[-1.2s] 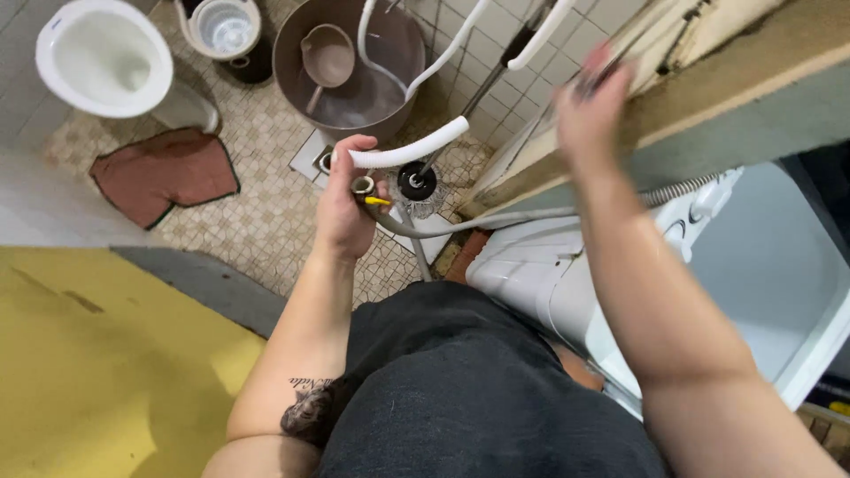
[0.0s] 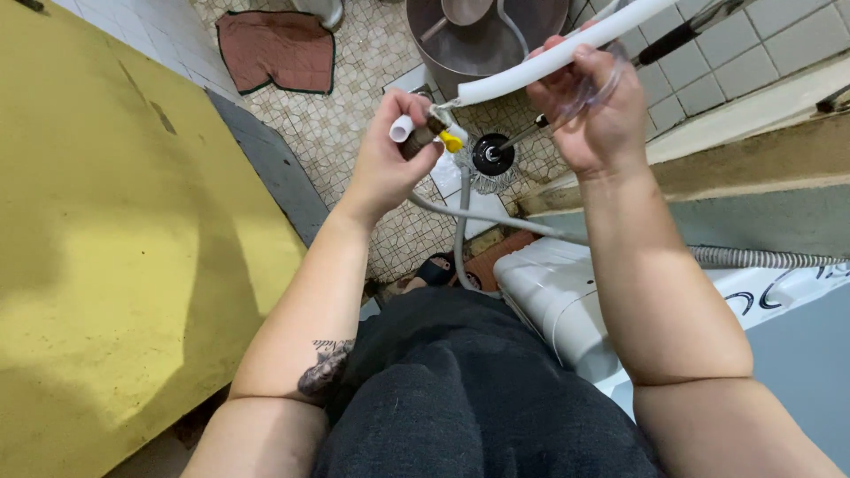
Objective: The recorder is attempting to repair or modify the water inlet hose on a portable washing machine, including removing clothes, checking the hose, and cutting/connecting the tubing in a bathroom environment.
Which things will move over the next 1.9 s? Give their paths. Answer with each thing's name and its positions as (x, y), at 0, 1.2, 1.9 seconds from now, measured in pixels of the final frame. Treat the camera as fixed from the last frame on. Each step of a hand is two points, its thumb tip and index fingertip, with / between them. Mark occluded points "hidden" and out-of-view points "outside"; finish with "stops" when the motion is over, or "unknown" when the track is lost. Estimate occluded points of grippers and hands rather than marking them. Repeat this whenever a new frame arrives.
grey inlet hose with yellow clamp: (432, 143) (471, 126) (460, 130)
short white tube: (402, 129) (446, 102) (435, 95)
clear plastic tubing piece: (595, 88) (536, 111) (524, 115)
left hand: (440, 146)/(420, 122) (475, 126)/(470, 91) (471, 124)/(463, 95)
right hand: (587, 48)/(587, 27) (503, 99)/(523, 74) (489, 101)/(508, 82)

